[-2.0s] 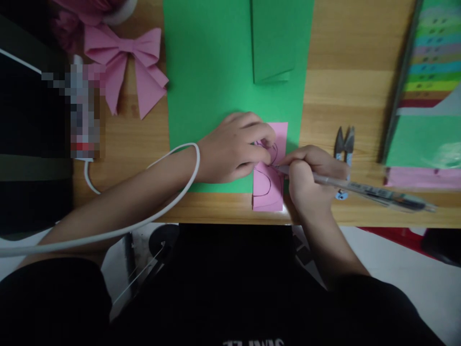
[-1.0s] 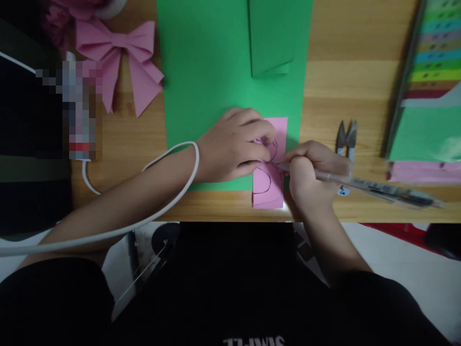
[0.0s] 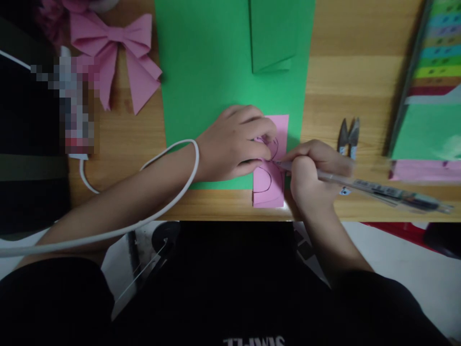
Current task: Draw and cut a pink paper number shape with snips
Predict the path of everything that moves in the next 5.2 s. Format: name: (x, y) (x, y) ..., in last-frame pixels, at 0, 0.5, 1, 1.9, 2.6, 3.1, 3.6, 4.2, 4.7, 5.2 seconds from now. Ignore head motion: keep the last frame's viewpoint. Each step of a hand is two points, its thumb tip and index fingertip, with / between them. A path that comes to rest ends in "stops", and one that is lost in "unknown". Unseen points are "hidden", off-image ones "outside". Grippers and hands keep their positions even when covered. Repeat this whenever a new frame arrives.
clear pen with black clip: (362, 186) (366, 188) (364, 188) (363, 188) (363, 187) (367, 188) (371, 189) (396, 194) (325, 235) (314, 238)
left hand: (263, 160)/(263, 160) (263, 160)/(264, 160) (262, 160)/(265, 160) (263, 161)/(263, 160) (265, 159)/(262, 161) (266, 160)/(263, 159) (267, 162)/(259, 157) (267, 166)/(261, 162) (266, 162)/(261, 164) (262, 199)/(269, 185)
right hand: (298, 157)/(284, 167) (300, 159)/(282, 166) (300, 160)/(283, 167) (300, 160)/(281, 166) (301, 159)/(282, 164) (304, 162)/(283, 167) (304, 163)/(285, 170) (325, 152)/(310, 160) (284, 205)/(282, 189) (281, 203)/(277, 194)

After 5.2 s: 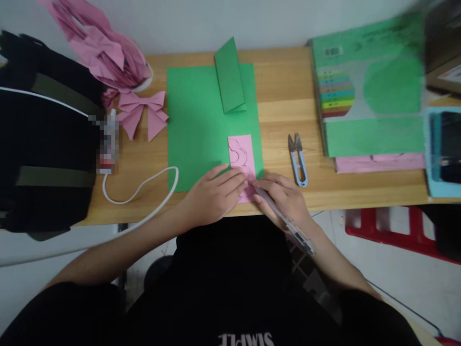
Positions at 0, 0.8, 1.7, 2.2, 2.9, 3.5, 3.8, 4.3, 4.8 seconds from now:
clear pen with black clip: (282, 217) (302, 175) (301, 176) (303, 178) (304, 177) (305, 179) stops
right hand: (254, 195)/(249, 187) (269, 156)/(260, 162) (268, 166)/(258, 171) (270, 167)/(260, 171) stops

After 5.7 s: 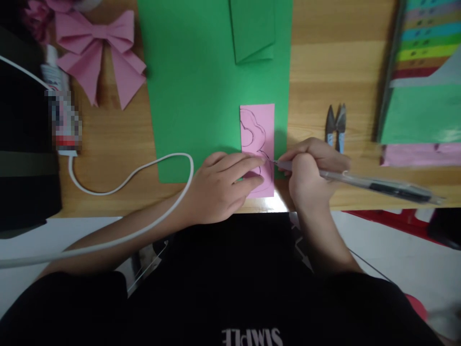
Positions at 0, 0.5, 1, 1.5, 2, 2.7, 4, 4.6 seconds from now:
clear pen with black clip: (356, 182) (355, 184) (364, 188) (359, 188) (354, 186) (364, 187) (383, 203) (339, 206)
left hand: (248, 186)/(260, 182) (247, 187)/(261, 181) (249, 188)/(262, 181) (250, 188)/(262, 180) (250, 188)/(261, 180) (249, 187)/(262, 179) (250, 183)/(259, 181) (248, 182)/(265, 172)
right hand: (297, 158)/(281, 166) (297, 158)/(278, 163) (299, 164)/(282, 170) (297, 162)/(279, 169) (298, 160)/(279, 163) (299, 166)/(281, 172) (341, 150)/(311, 164) (297, 172)/(280, 175)

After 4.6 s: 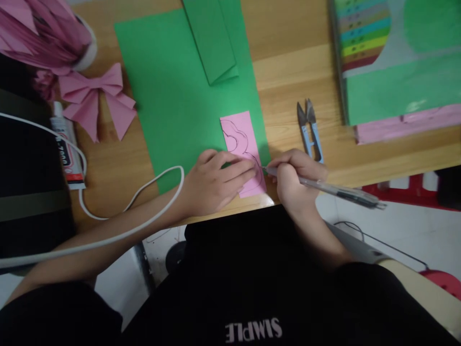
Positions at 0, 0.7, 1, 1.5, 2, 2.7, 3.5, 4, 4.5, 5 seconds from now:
clear pen with black clip: (323, 187) (327, 189) (329, 190) (324, 190) (326, 191) (335, 194) (337, 194) (339, 195) (341, 211) (329, 206)
left hand: (241, 183)/(255, 170) (241, 183)/(256, 171) (240, 184)/(256, 172) (241, 184)/(256, 172) (240, 184)/(256, 172) (241, 184)/(257, 172) (241, 183)/(257, 173) (241, 183)/(256, 174) (241, 183)/(253, 179) (241, 184)/(253, 180)
right hand: (282, 165)/(267, 170) (281, 167)/(267, 174) (282, 169)/(267, 173) (281, 165)/(266, 172) (282, 165)/(266, 170) (285, 172)/(269, 176) (285, 174)/(268, 175) (287, 176)/(271, 179) (293, 179)/(279, 177) (285, 179)/(269, 179)

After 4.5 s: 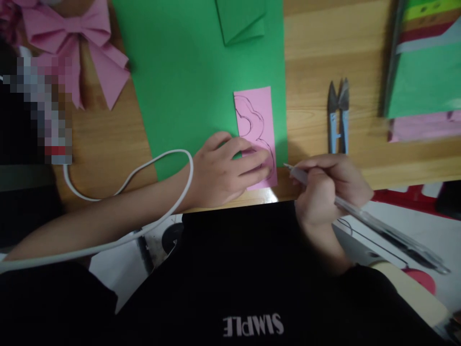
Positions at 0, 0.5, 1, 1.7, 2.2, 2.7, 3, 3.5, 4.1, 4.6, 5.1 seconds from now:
clear pen with black clip: (367, 218) (352, 211) (358, 213) (359, 214) (363, 212) (363, 213) (363, 213) (359, 214) (361, 215) (360, 213) (368, 210)
left hand: (249, 174)/(263, 170) (249, 175)/(263, 171) (251, 175)/(264, 170) (249, 177)/(262, 172) (249, 176)/(264, 171) (248, 177)/(260, 176) (247, 177)/(257, 177) (246, 177)/(258, 177) (248, 178)/(258, 176) (252, 179)/(260, 176) (251, 177)/(255, 177)
right hand: (310, 175)/(296, 171) (301, 174)/(283, 172) (303, 176)/(283, 176) (302, 177)/(283, 178) (301, 178)/(282, 182) (302, 179)/(284, 181) (301, 179)/(284, 180) (303, 178)/(284, 179) (301, 179)/(283, 179) (299, 180)/(281, 181) (305, 180)/(291, 182)

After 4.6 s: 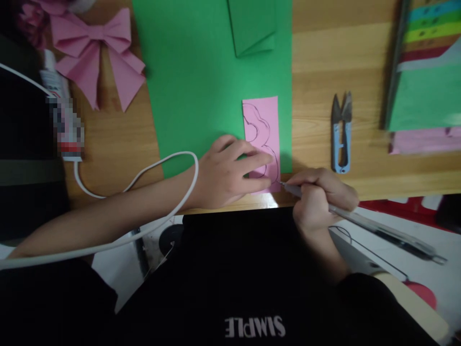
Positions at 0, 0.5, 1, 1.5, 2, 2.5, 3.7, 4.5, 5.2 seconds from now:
clear pen with black clip: (362, 221) (369, 219) (318, 230) (317, 229) (321, 230) (321, 230) (332, 233) (339, 228) (349, 227)
right hand: (302, 186)/(285, 187) (308, 187)/(294, 188) (278, 194)/(261, 197) (277, 193)/(259, 198) (277, 194)/(261, 198) (277, 194)/(261, 197) (286, 194)/(268, 199) (285, 189)/(270, 195) (296, 191)/(278, 191)

